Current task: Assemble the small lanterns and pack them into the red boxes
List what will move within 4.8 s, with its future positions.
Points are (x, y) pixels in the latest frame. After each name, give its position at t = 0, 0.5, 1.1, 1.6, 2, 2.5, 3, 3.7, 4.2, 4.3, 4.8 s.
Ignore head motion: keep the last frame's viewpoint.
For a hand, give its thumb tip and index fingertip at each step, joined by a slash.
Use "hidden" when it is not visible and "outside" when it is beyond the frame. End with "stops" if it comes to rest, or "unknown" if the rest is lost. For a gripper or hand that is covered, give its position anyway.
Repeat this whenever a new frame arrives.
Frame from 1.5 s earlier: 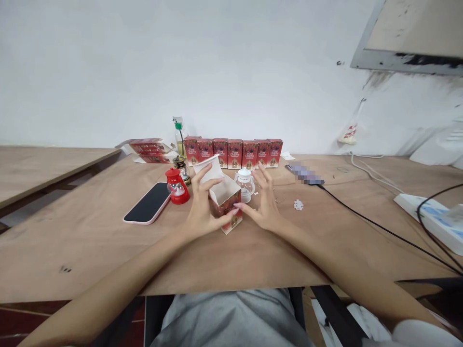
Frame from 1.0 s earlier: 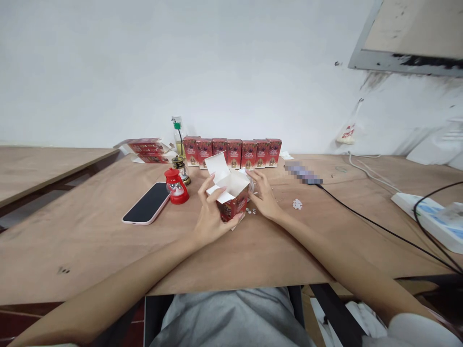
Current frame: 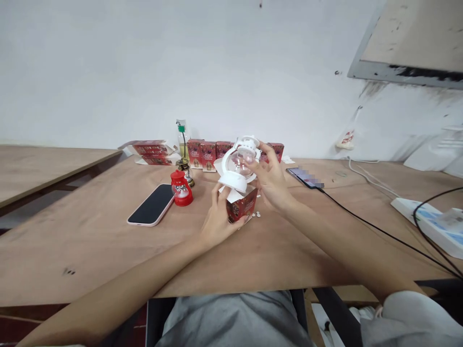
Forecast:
small white lantern: (239, 166) (241, 175) (245, 173) (240, 175) (246, 172) (243, 173) (240, 178) hidden hidden hidden hidden
left hand: (247, 216)/(232, 182) (246, 215)/(228, 177) (247, 216)/(225, 177) (241, 202)/(237, 182) (243, 194)/(240, 182) (245, 197)/(239, 185) (239, 197)/(236, 184) (238, 200)/(234, 184) (242, 206)/(241, 183) stops
right hand: (248, 153)/(253, 137) (239, 187)/(238, 156) (246, 164)/(247, 157) (236, 170)/(236, 148) (242, 162)/(245, 145) (246, 155)/(233, 151) (238, 166)/(230, 161) (245, 168)/(238, 165) (247, 166)/(251, 153) (249, 157)/(250, 149) (236, 175)/(237, 174)

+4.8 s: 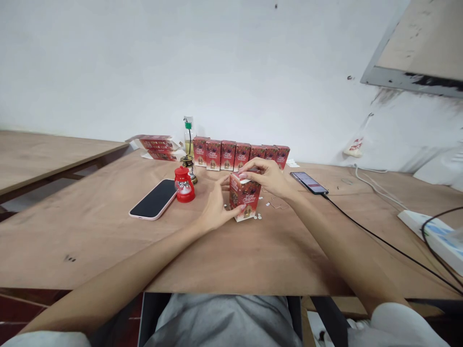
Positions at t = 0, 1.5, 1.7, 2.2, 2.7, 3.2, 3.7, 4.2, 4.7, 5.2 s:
red printed carton: (245, 198) (244, 196) (245, 196) (311, 150) (292, 159) (292, 162) (287, 160) stops
small red lantern: (184, 185) (184, 185) (184, 185) (184, 185) (184, 185) (184, 185) (184, 185) (184, 185) (188, 184) (193, 184)
left hand: (244, 207)/(232, 179) (246, 214)/(237, 192) (245, 212)/(236, 191) (234, 211)/(230, 193) (237, 214)/(235, 199) (236, 214)/(236, 200) (237, 213)/(238, 199) (242, 209)/(248, 200) (207, 173)/(202, 158) (194, 173)/(187, 166)
right hand: (240, 175)/(241, 175) (242, 198)/(242, 179) (243, 199)/(249, 167) (309, 153)/(320, 140) (293, 159)/(295, 148) (289, 163)/(292, 149) (285, 162)/(296, 149) (267, 203)/(267, 193) (246, 223)/(238, 204) (222, 211)/(220, 191)

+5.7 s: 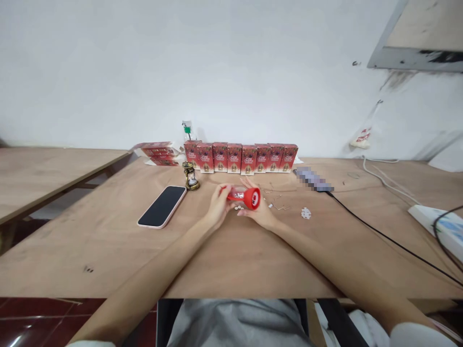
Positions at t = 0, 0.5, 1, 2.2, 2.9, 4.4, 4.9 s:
small red lantern: (244, 197) (261, 197) (257, 200) (254, 204) (249, 206) stops
silver button battery: (234, 205) (234, 205) hidden (229, 200) (229, 194) (244, 205) (247, 211)
left hand: (232, 187)/(232, 188) (231, 203)/(223, 204) (229, 206)/(226, 207) (230, 199)/(226, 204) (237, 192)/(234, 198) (244, 203)/(240, 207) (247, 212)/(244, 213)
right hand: (237, 214)/(243, 181) (247, 200)/(255, 190) (243, 206)/(252, 192) (241, 208)/(250, 194) (255, 210)/(249, 187) (245, 210)/(245, 191) (243, 211)/(240, 196)

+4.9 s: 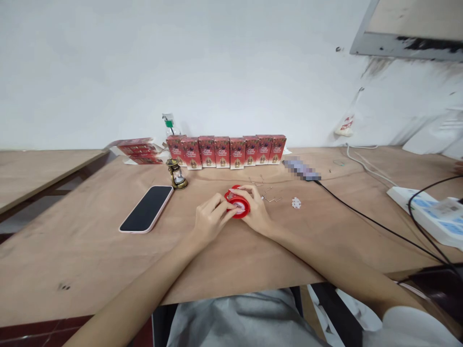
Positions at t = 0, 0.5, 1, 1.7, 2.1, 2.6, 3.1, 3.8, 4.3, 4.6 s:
small red lantern: (239, 203) (240, 203) (240, 202) (240, 202) (247, 192) (244, 194) stops
silver button battery: hidden hidden hidden hidden (227, 203) (227, 203) hidden hidden (225, 189) (235, 196)
left hand: (237, 208)/(235, 209) (235, 208)/(235, 207) (233, 208)/(238, 205) (236, 205)/(236, 206) (226, 197)/(226, 197) (229, 204)/(226, 204) (228, 201)/(223, 201) (228, 201)/(225, 203) (223, 190)/(221, 193) (232, 197)/(230, 197)
right hand: (234, 207)/(230, 192) (235, 205)/(231, 189) (236, 204)/(232, 188) (235, 204)/(232, 190) (240, 197)/(244, 179) (238, 199)/(242, 181) stops

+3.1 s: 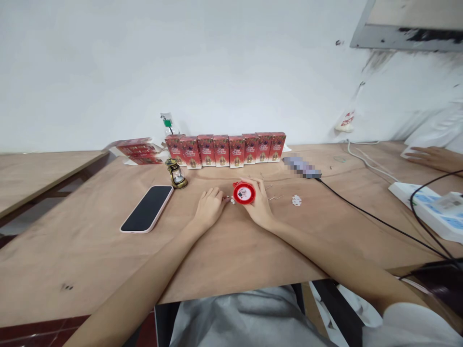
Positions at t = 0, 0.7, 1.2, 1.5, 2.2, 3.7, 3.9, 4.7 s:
silver button battery: hidden hidden (225, 188) (235, 195) (236, 197) hidden hidden hidden
left hand: (228, 199)/(224, 200) (228, 200)/(225, 202) (223, 189)/(221, 191) (231, 195)/(230, 196) (234, 197)/(232, 199) (225, 207)/(222, 207) (225, 207)/(221, 207) (222, 189)/(220, 193)

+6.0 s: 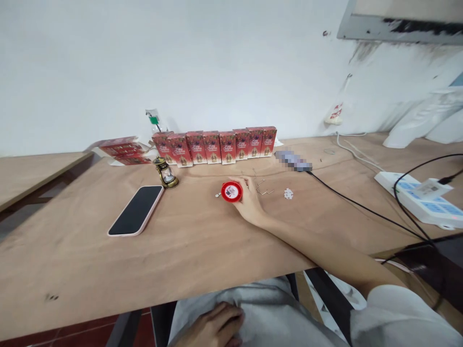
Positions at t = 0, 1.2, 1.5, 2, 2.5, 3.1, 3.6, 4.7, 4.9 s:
silver button battery: hidden hidden hidden (217, 195) (217, 196) (217, 193) (216, 183) (228, 192) (228, 192)
left hand: (239, 346)/(249, 326) (231, 207)/(238, 200) (231, 189)/(230, 188) (232, 189)/(228, 188) (220, 195)/(214, 194) (219, 193)/(215, 195) (218, 182)/(216, 181) (226, 192)/(227, 191) (227, 193)/(228, 191)

